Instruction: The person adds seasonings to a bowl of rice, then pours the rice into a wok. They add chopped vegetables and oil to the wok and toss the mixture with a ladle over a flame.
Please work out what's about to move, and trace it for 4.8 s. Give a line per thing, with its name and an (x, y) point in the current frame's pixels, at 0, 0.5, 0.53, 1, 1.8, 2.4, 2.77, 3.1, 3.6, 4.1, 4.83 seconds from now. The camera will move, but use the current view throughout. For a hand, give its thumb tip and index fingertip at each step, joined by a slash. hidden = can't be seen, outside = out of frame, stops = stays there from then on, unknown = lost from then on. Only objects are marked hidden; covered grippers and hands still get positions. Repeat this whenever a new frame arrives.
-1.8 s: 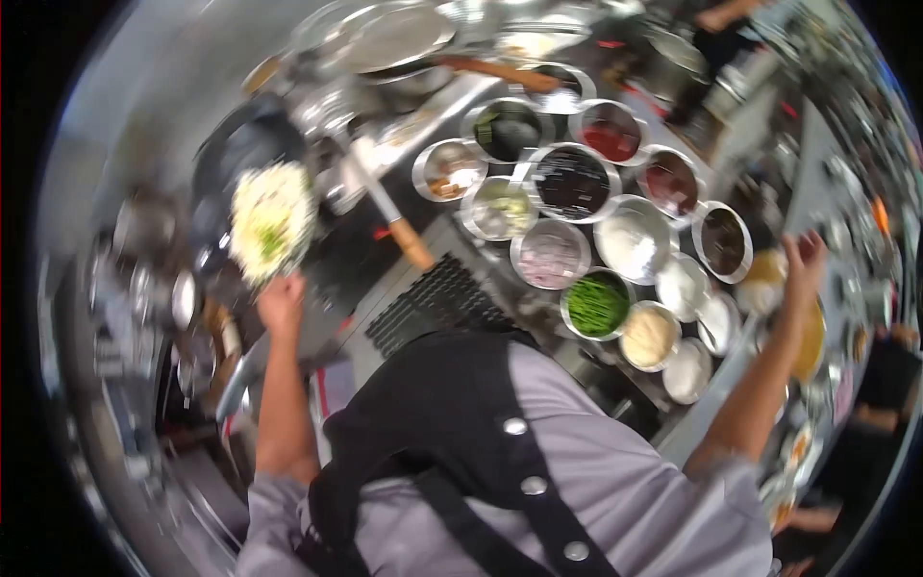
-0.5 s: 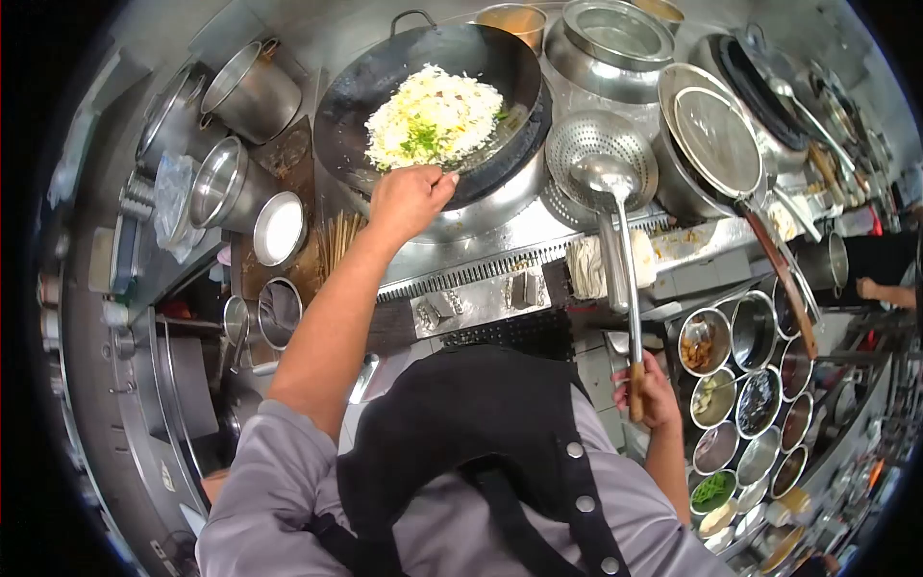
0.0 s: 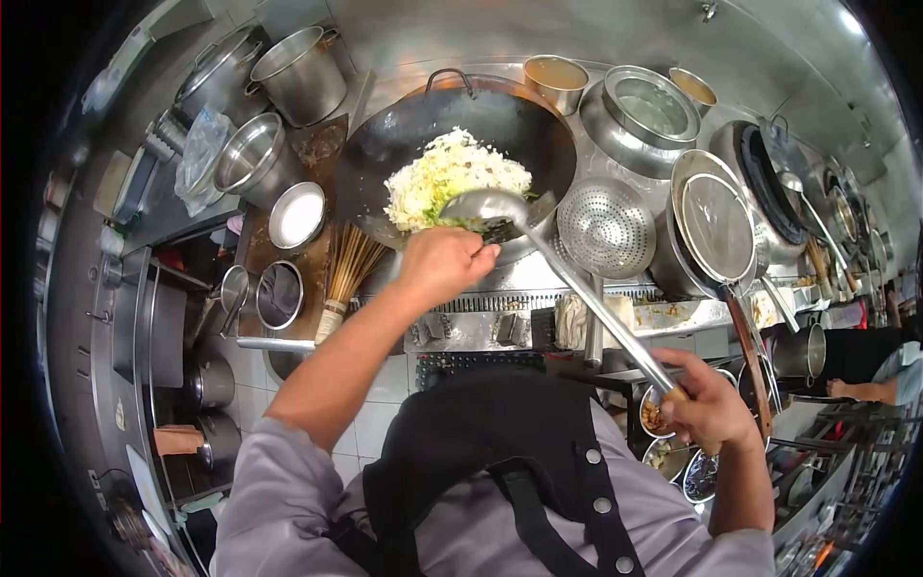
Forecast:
black wok: (454, 166) (413, 161) (416, 151) (420, 149) (416, 169) (423, 153) (415, 164) (413, 184) (415, 141) (416, 138) (418, 134)
steel ladle with wooden handle: (564, 271) (488, 277) (485, 269) (501, 270) (505, 279) (497, 252) (505, 284) (539, 207) (481, 170) (457, 209) (443, 151)
fried rice with vegetables: (454, 177) (405, 172) (407, 177) (416, 169) (420, 155) (418, 164) (409, 168) (413, 172) (415, 156) (401, 154) (410, 146)
left hand: (493, 244)/(464, 255) (451, 264)/(428, 271) (454, 257)/(432, 263) (456, 249)/(436, 254) (454, 288)/(427, 292) (465, 260)/(443, 265) (456, 258)/(433, 264) (451, 300)/(425, 305) (454, 218)/(437, 224) stops
right hand: (659, 403)/(650, 346) (563, 395)/(559, 347) (559, 388)/(556, 341) (565, 397)/(568, 350) (586, 412)/(584, 365) (565, 374)/(567, 329) (591, 424)/(586, 376) (565, 342)/(572, 300) (491, 273)/(500, 235) (500, 269)/(496, 243) (463, 202)/(462, 193)

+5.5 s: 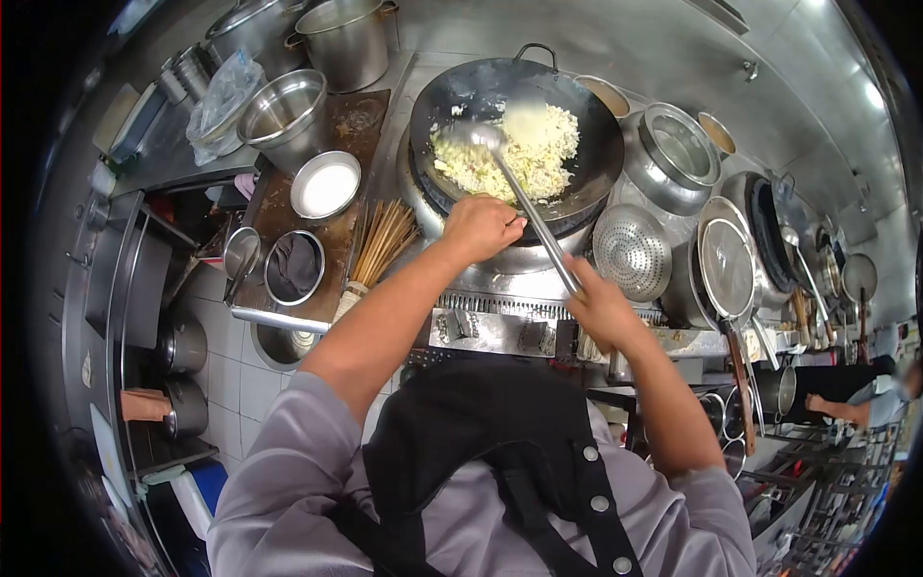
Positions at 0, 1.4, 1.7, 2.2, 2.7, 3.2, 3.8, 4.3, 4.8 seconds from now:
black wok: (516, 141) (516, 208) (530, 160) (521, 173) (515, 141) stops
steel ladle with wooden handle: (531, 213) (580, 248) (580, 260) (591, 241) (551, 192) (565, 195) (571, 182) (593, 171) (559, 173)
dark gray cloth: (294, 267) (294, 267) (294, 267) (294, 267) (294, 267) (295, 257) (280, 256) (355, 297) (387, 285)
fried rice with vegetables: (512, 156) (529, 141) (525, 163) (519, 153) (496, 147) (490, 146) stops
left hand: (524, 222)/(502, 226) (514, 333)/(484, 332) (538, 277)/(507, 278) (529, 293)/(501, 292) (507, 234)/(497, 218) (308, 269)/(277, 244) (270, 244)/(262, 232) (324, 272)/(364, 262) (357, 259)/(402, 258)
right hand: (576, 297)/(574, 255) (618, 369)/(625, 327) (623, 374)/(628, 332) (629, 357)/(634, 315) (563, 278)/(570, 247) (583, 281)/(584, 250) (585, 234)/(583, 220) (597, 227)/(597, 209) (589, 233)/(582, 216)

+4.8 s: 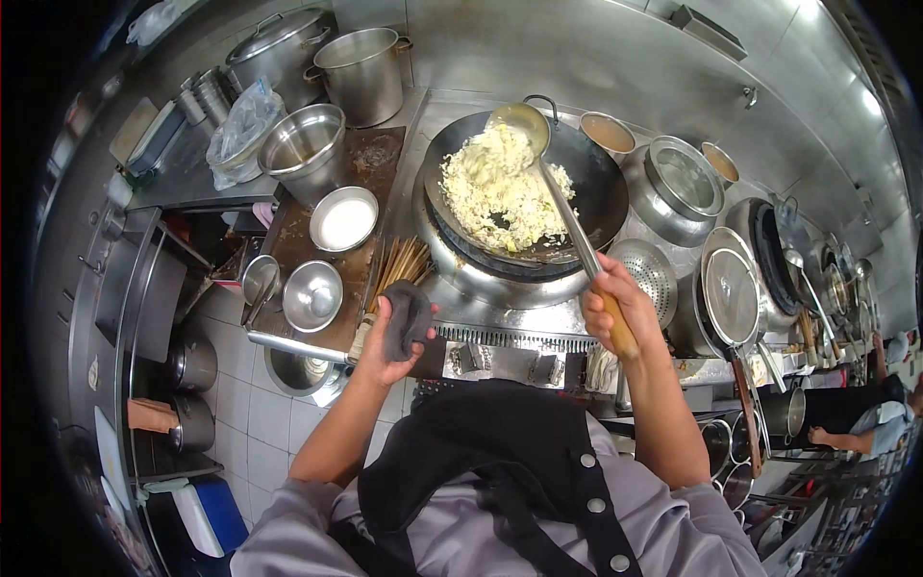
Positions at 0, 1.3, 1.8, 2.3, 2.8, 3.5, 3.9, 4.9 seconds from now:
black wok: (525, 188) (538, 206) (539, 198) (541, 196) (536, 204) (530, 183) (535, 188) (530, 247)
steel ladle with wooden handle: (567, 216) (592, 297) (594, 316) (601, 305) (594, 293) (616, 246) (546, 258) (614, 252)
dark gray cloth: (405, 319) (519, 279) (507, 282) (505, 291) (505, 300) (503, 262) (500, 260) (481, 373)
fried rice with vegetables: (503, 188) (538, 213) (534, 221) (535, 213) (533, 203) (513, 195) (532, 205) (524, 219)
left hand: (377, 294)/(419, 294) (514, 253)/(516, 255) (504, 265)/(503, 266) (503, 274)/(501, 272) (501, 277)/(499, 274) (504, 235)/(507, 237) (504, 236)/(506, 237) (490, 328)/(488, 326)
right hand: (594, 272)/(588, 256) (652, 392)/(647, 353) (643, 421)/(643, 383) (644, 414)/(648, 374) (636, 401)/(640, 359) (611, 296)/(618, 273) (609, 344)/(601, 307) (632, 346)/(628, 308)

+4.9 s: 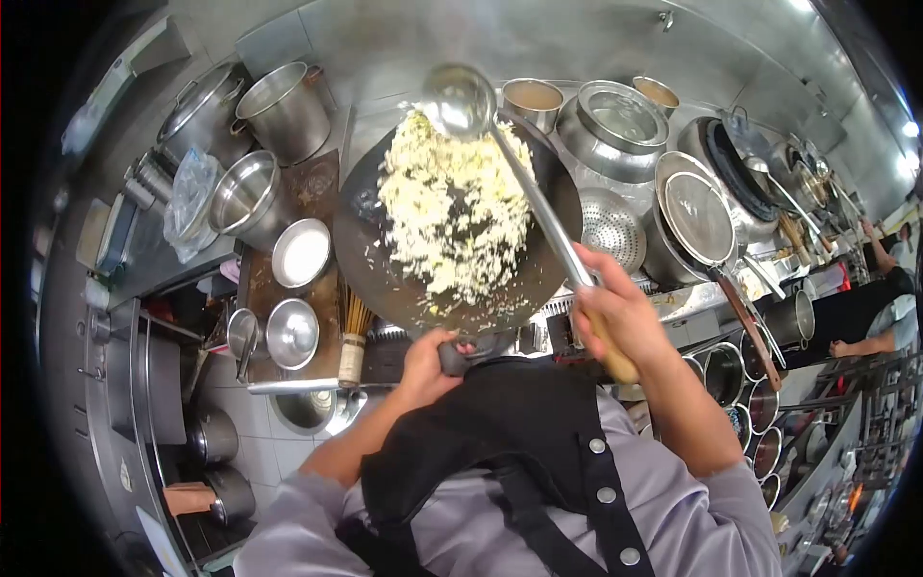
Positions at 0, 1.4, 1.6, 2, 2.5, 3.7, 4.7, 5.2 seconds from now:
black wok: (457, 224) (454, 201) (457, 182) (458, 181) (456, 190) (446, 165) stops
steel ladle with wooden handle: (537, 202) (558, 200) (518, 240) (532, 255) (522, 222) (485, 225) (462, 190) (499, 168)
dark gray cloth: (451, 358) (445, 316) (452, 281) (449, 270) (454, 300) (448, 248) stops
fried rice with vegetables: (453, 199) (457, 202) (454, 202) (454, 203) (455, 188) (428, 178) (428, 180) (438, 173)
left hand: (451, 312)/(449, 311) (444, 286)/(443, 286) (448, 265)/(447, 267) (445, 252)/(444, 253) (449, 272)/(448, 270) (442, 224)/(440, 225) stops
right hand: (582, 289)/(571, 253) (616, 303)/(599, 267) (568, 286)/(556, 263) (589, 295)/(574, 272) (581, 288)/(569, 265) (530, 268)/(520, 249) (489, 221)/(485, 215) (519, 212)/(519, 190)

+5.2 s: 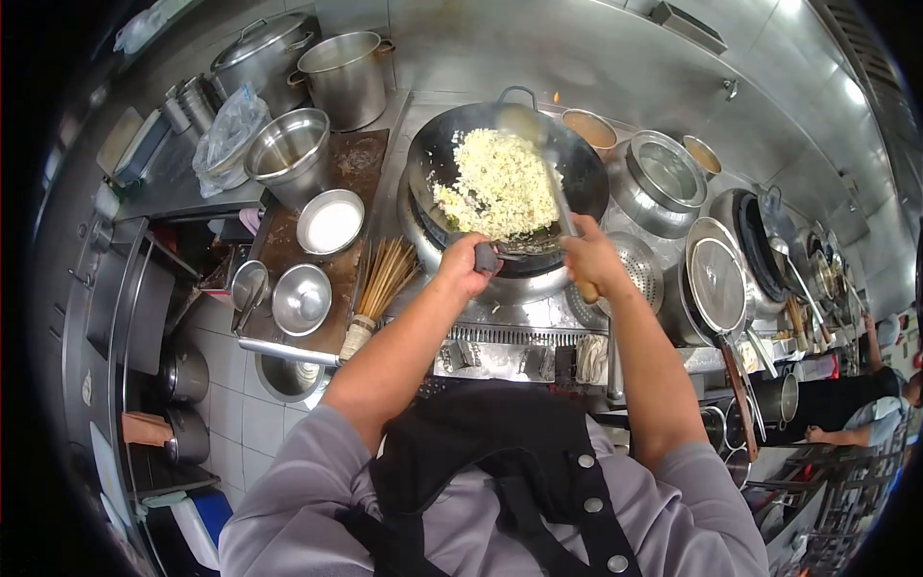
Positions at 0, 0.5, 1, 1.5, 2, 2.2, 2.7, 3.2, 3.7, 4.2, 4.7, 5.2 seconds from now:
black wok: (508, 177) (514, 193) (510, 208) (509, 222) (510, 179) (509, 177) (510, 175) (512, 186) (515, 189) (509, 202) (503, 225) (501, 224)
steel ladle with wooden handle: (558, 195) (578, 251) (572, 269) (589, 272) (549, 236) (548, 242) (544, 224) (565, 261) (571, 274) (568, 269) (564, 262) (579, 262)
dark gray cloth: (486, 257) (490, 294) (486, 328) (482, 347) (491, 260) (491, 259) (490, 260) (488, 275) (489, 293) (482, 325) (470, 357) (466, 360)
fried rice with vegetables: (499, 183) (525, 210) (518, 206) (515, 186) (494, 196) (491, 197) (493, 189) (502, 198) (514, 195) (514, 188) (514, 177) (511, 172)
left hand: (488, 232)/(484, 232) (490, 276)/(489, 272) (484, 299)/(482, 296) (487, 305)/(484, 302) (492, 233)/(490, 235) (491, 234)/(489, 234) (490, 233)/(486, 233) (489, 258)/(489, 257) (486, 271)/(485, 270) (480, 294)/(480, 289) (477, 314)/(478, 311) (472, 318)/(473, 315)
right hand: (567, 242)/(570, 221) (625, 353)/(624, 314) (607, 372)/(612, 330) (624, 380)/(629, 339) (556, 303)/(565, 274) (572, 303)/(568, 278) (569, 277)/(567, 261) (619, 356)/(618, 313) (614, 377)/(618, 337) (604, 376)/(610, 334) (602, 372)/(607, 331) (603, 386)/(612, 341)

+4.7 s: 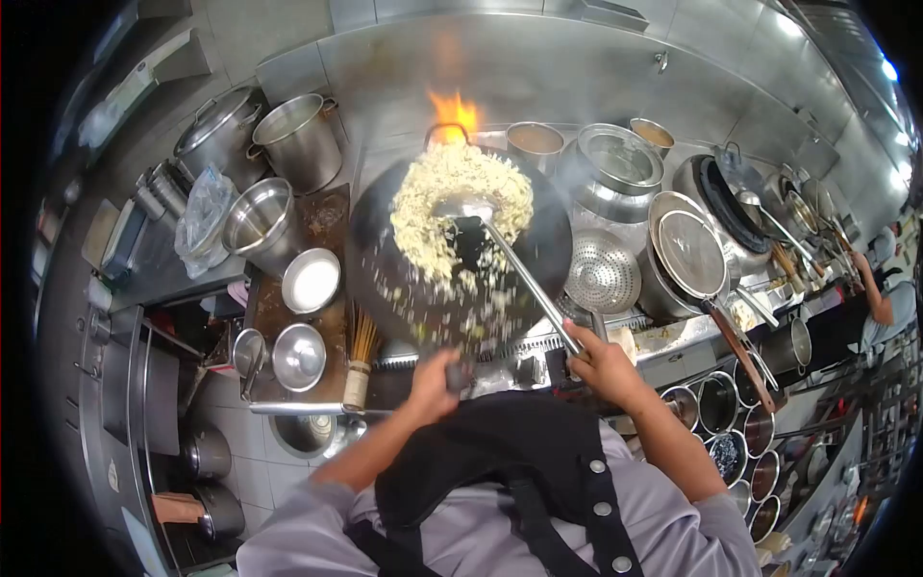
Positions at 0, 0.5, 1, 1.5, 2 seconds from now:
black wok: (460, 250) (456, 249) (449, 216) (467, 249) (486, 249)
steel ladle with wooden handle: (521, 270) (534, 266) (571, 311) (524, 361) (546, 359)
dark gray cloth: (457, 376) (452, 380) (432, 356) (448, 369) (460, 372)
fried rice with vegetables: (457, 203) (453, 200) (439, 213) (455, 275) (479, 277)
left hand: (455, 336)/(455, 333) (449, 340)/(450, 337) (427, 322)/(410, 297) (444, 341)/(443, 338) (464, 342)/(461, 345)
right hand: (582, 363)/(577, 324) (584, 375)/(583, 332) (578, 350)/(580, 322) (572, 414)/(570, 397) (567, 401)/(564, 397)

